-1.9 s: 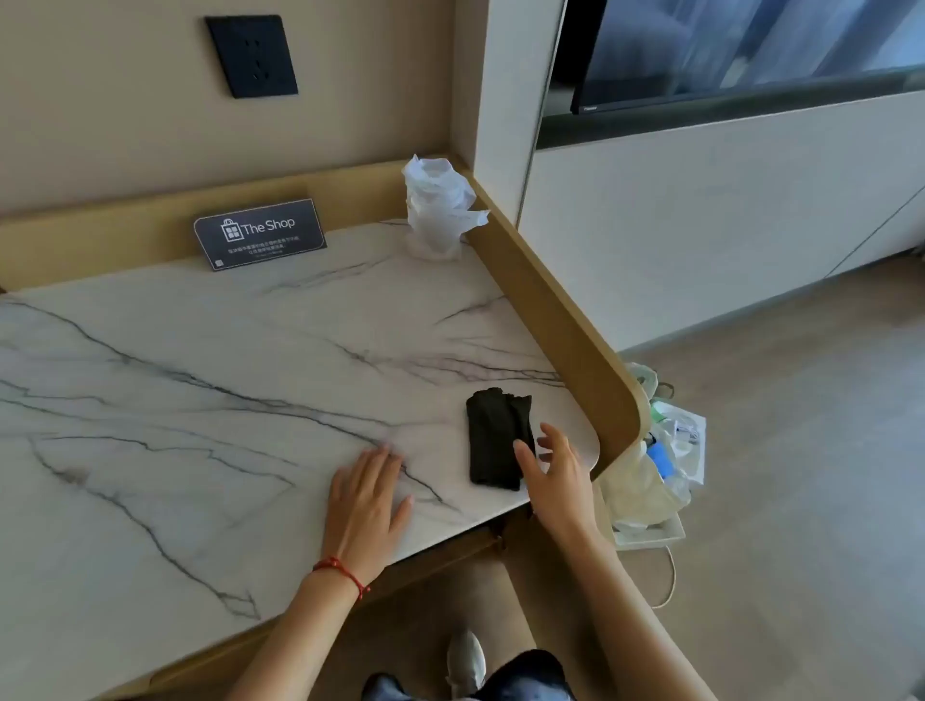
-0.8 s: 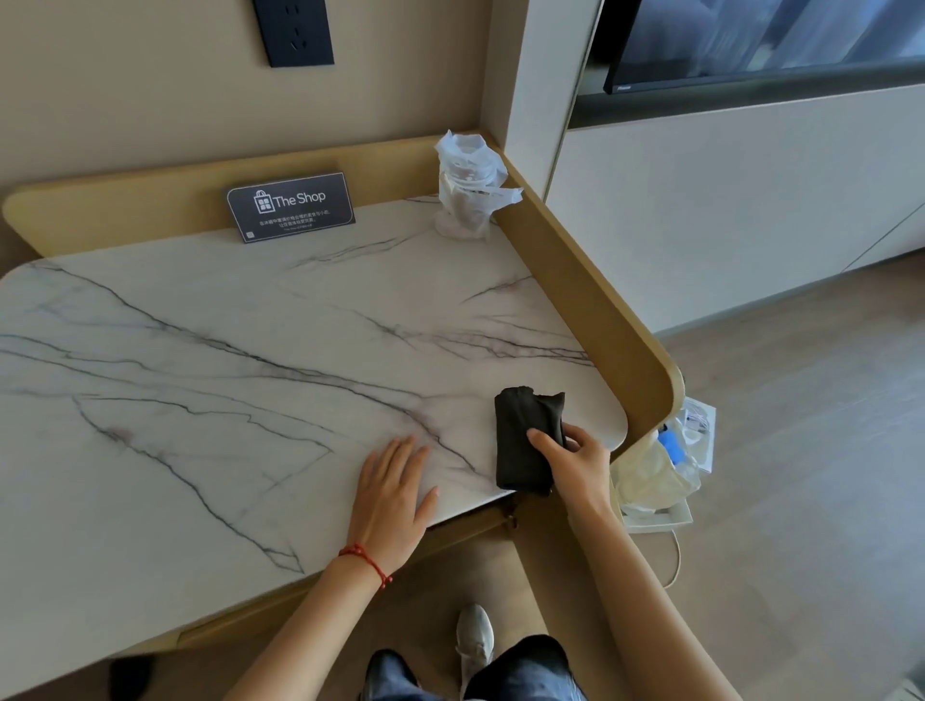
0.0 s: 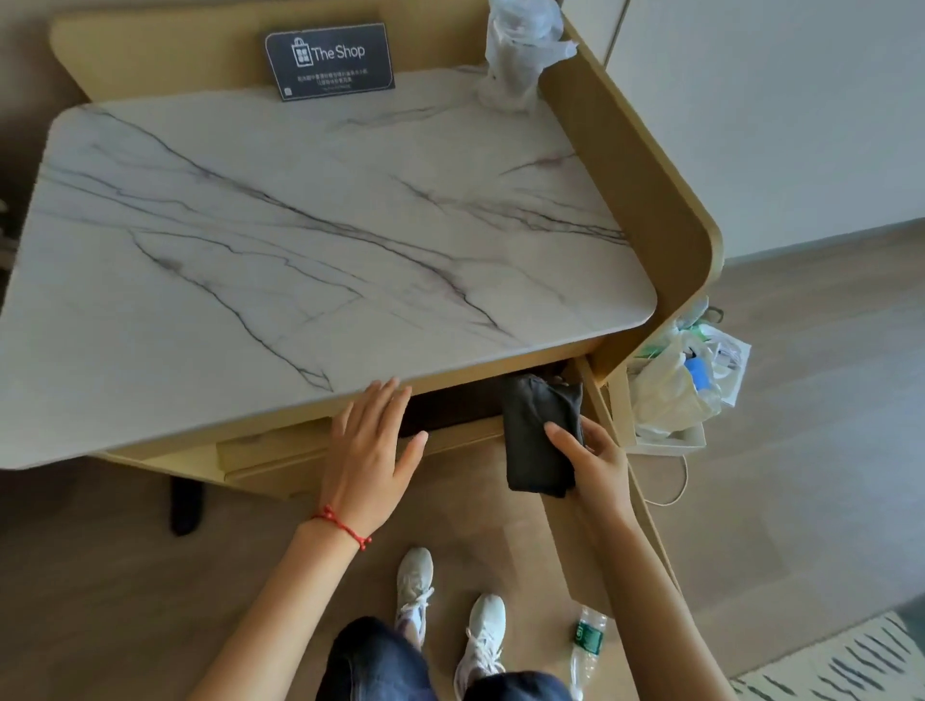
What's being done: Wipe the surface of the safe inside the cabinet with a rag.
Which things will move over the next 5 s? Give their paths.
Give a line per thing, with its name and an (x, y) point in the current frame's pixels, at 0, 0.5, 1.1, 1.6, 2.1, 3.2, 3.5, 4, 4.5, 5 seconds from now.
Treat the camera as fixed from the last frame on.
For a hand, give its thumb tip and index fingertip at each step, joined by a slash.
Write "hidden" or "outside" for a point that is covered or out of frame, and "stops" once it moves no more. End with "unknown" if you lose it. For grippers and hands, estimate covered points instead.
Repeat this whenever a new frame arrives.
dark gray rag: (541, 435) (542, 476) (482, 458) (472, 432) (473, 418) (425, 399) (417, 400) (424, 399) (423, 388) (449, 389)
left hand: (425, 425)/(407, 399) (439, 482)/(422, 447) (413, 461)/(406, 437) (413, 440)/(408, 417) (405, 429)/(399, 411) (387, 422)/(379, 409) stops
right hand: (547, 422)/(559, 408) (548, 464)/(556, 454) (488, 450)/(499, 441) (474, 431)/(482, 425) (472, 422)/(489, 411) (416, 401)/(431, 406) (412, 401)/(429, 405) (421, 405)/(429, 397) (413, 395)/(431, 385) (439, 394)/(457, 385)

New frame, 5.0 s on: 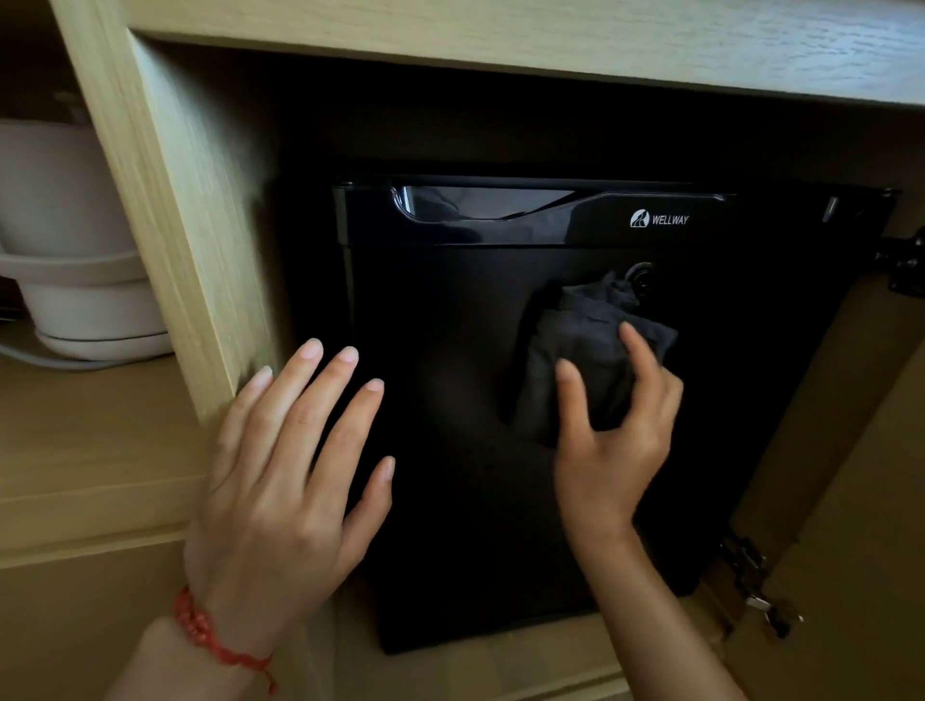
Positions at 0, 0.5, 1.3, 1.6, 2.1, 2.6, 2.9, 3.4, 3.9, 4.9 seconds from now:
dark gray rag: (593, 354) (558, 367) (603, 404) (526, 432) (617, 440) (525, 458) (649, 463) (554, 494) (608, 487) (675, 502)
left hand: (378, 431)/(362, 367) (362, 443)/(351, 381) (360, 452)/(354, 396) (361, 458)/(359, 404) (366, 460)/(364, 404) (386, 469)/(379, 412) (428, 490)/(431, 432) (427, 496)/(433, 421) (464, 499)/(484, 434) (471, 500)/(492, 437)
right hand: (564, 361)/(622, 330) (535, 371)/(582, 332) (583, 412)/(630, 383) (508, 447)/(542, 411) (596, 445)/(644, 421) (517, 471)/(548, 432) (640, 463)/(687, 448) (549, 502)/(579, 470) (595, 491)/(638, 474) (676, 501)/(713, 495)

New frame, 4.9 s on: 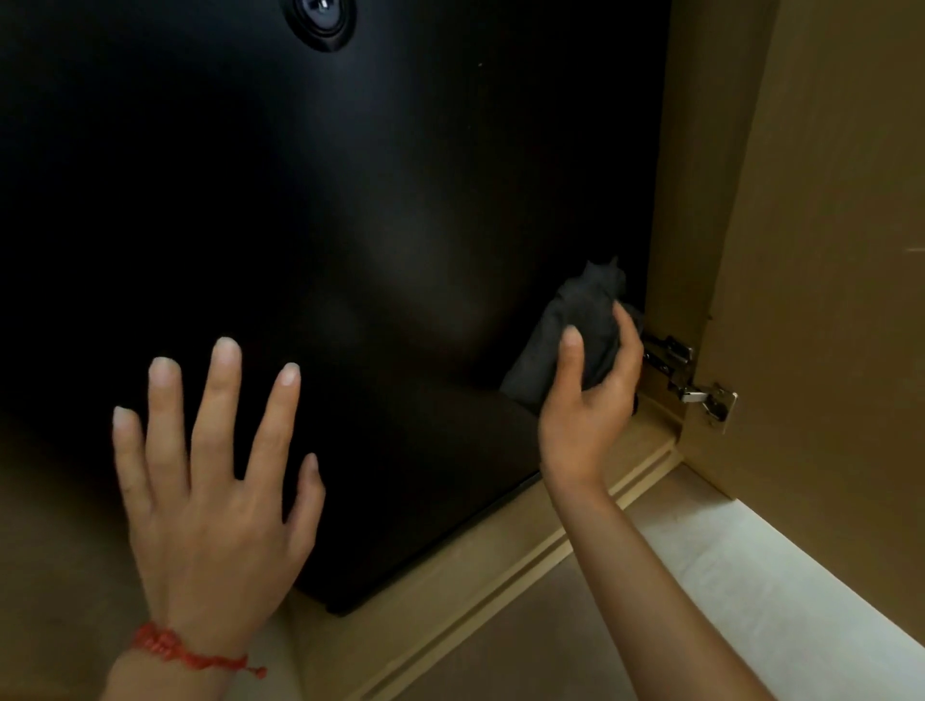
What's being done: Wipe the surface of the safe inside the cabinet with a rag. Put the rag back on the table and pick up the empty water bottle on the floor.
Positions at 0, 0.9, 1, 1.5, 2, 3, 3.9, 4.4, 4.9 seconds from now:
dark gray rag: (574, 332) (507, 453) (506, 474) (454, 455) (394, 496) (485, 323) (726, 605) hidden hidden
left hand: (306, 443)/(277, 358) (305, 472)/(285, 388) (309, 480)/(288, 398) (294, 504)/(269, 422) (296, 511)/(260, 431) (279, 480)/(206, 384) (552, 681)/(489, 571) unknown
right hand: (572, 332)/(613, 307) (500, 453)/(534, 421) (502, 474)/(536, 449) (440, 464)/(481, 427) (375, 511)/(404, 465) (458, 322)/(502, 239) (708, 580)/(709, 496) unknown

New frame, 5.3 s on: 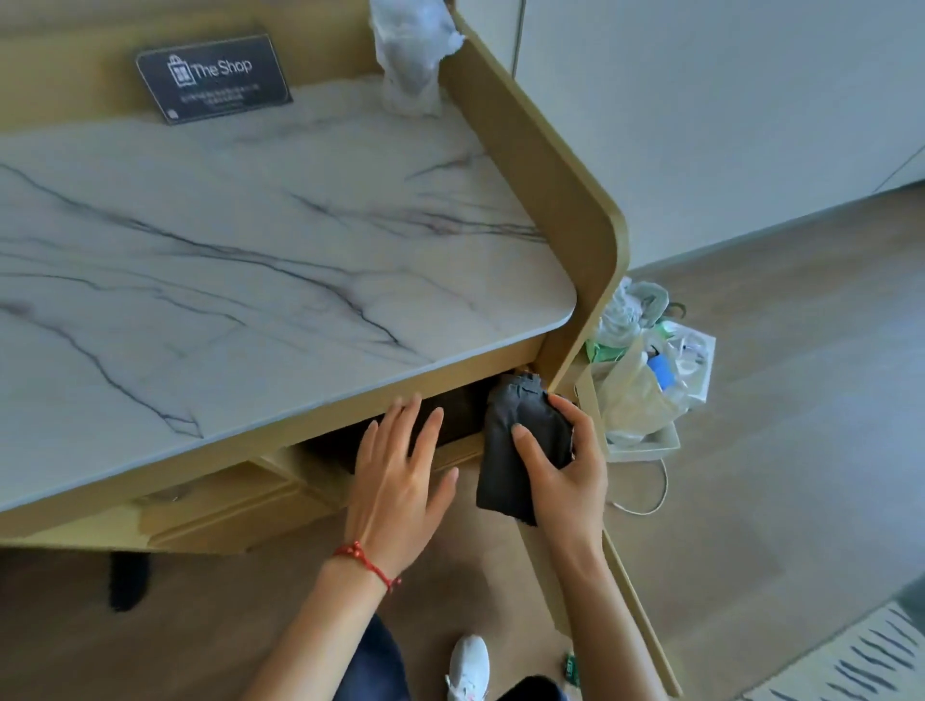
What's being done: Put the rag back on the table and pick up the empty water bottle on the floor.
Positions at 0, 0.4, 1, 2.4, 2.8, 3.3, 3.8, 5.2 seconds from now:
dark gray rag: (517, 447) (469, 348) (396, 279) (398, 289) stops
left hand: (452, 462)/(435, 417) (370, 389)/(344, 340) (299, 310)/(290, 305) (326, 407)/(320, 392) (456, 605)/(473, 531) outside outside outside
right hand: (516, 428)/(545, 393) (459, 327)/(484, 292) (386, 266)/(400, 235) (466, 429)/(509, 388) outside outside outside outside

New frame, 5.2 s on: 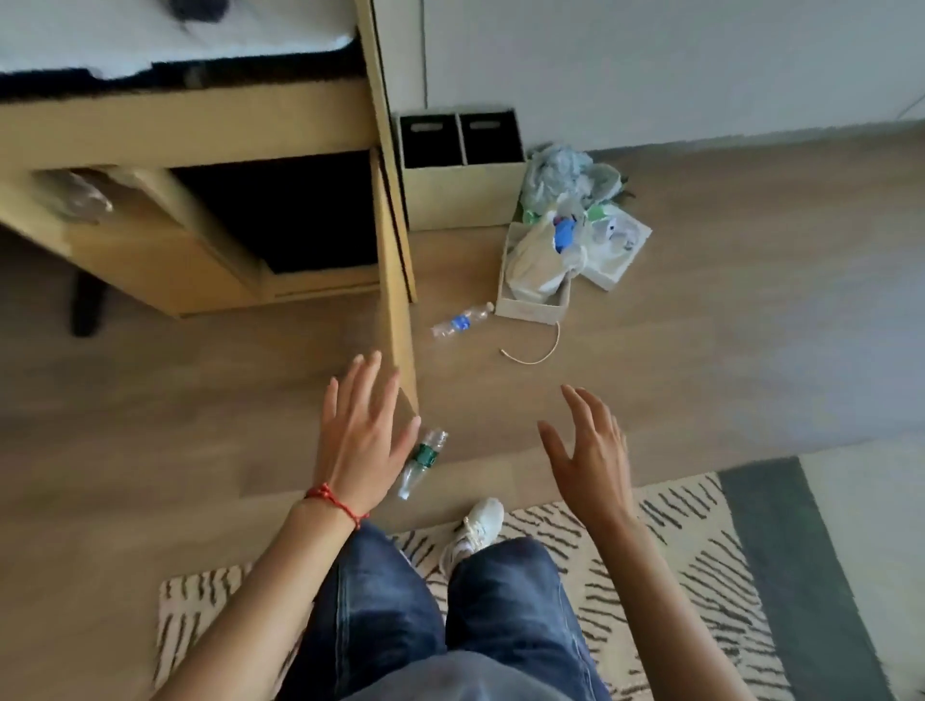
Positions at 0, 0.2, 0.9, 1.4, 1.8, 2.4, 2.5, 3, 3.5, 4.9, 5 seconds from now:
green-label water bottle: (422, 461) (422, 461) (422, 461) (422, 461) (424, 457) (408, 487) (399, 494) (360, 512) (428, 509) (586, 316) (577, 303)
left hand: (416, 414)/(396, 381) (349, 478)/(325, 444) (329, 525)/(307, 514) (363, 504)/(346, 497) (380, 517)/(364, 509) (369, 530)/(350, 522) (359, 533)/(341, 525) (301, 557)/(279, 539) (340, 535)/(322, 508) (529, 289)/(520, 269) (526, 277)/(517, 260)
right hand: (541, 425)/(563, 385) (466, 451)/(477, 408) (390, 482)/(386, 455) (412, 473)/(402, 456) (423, 477)/(406, 463) (388, 488)/(392, 477) (381, 491)/(384, 485) (334, 497)/(344, 498) (412, 489)/(419, 484) (599, 290)/(587, 299) (589, 277)/(578, 288)

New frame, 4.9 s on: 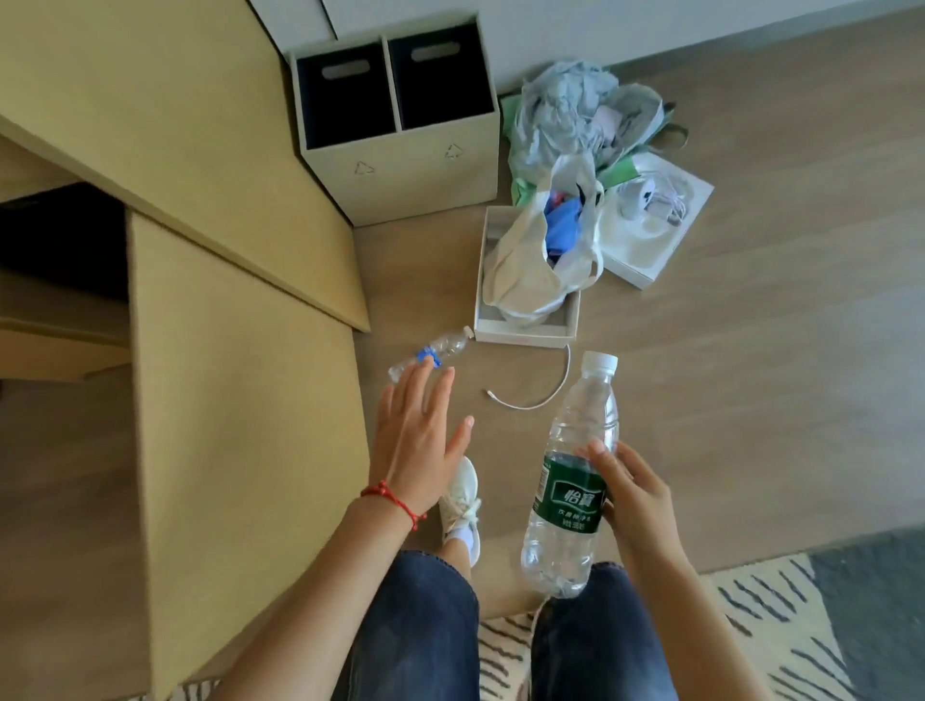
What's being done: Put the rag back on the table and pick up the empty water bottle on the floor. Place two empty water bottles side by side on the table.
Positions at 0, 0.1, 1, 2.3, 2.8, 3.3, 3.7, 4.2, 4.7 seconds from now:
green-label water bottle: (572, 478) (559, 428) (520, 370) (522, 365) (533, 372) (652, 565) outside outside outside
blue-label water bottle: (429, 356) (429, 356) (431, 352) (432, 359) (374, 367) (334, 562) outside outside outside
left hand: (460, 420)/(443, 378) (462, 380)/(447, 343) (439, 353)/(424, 338) (455, 342)/(436, 344) (407, 324)/(388, 328) (358, 503)/(356, 495) outside outside outside
right hand: (592, 451)/(575, 442) (576, 399)/(561, 399) (525, 356)/(521, 354) (527, 337)/(525, 339) (550, 311)/(541, 328) (672, 479)/(650, 497) outside outside outside

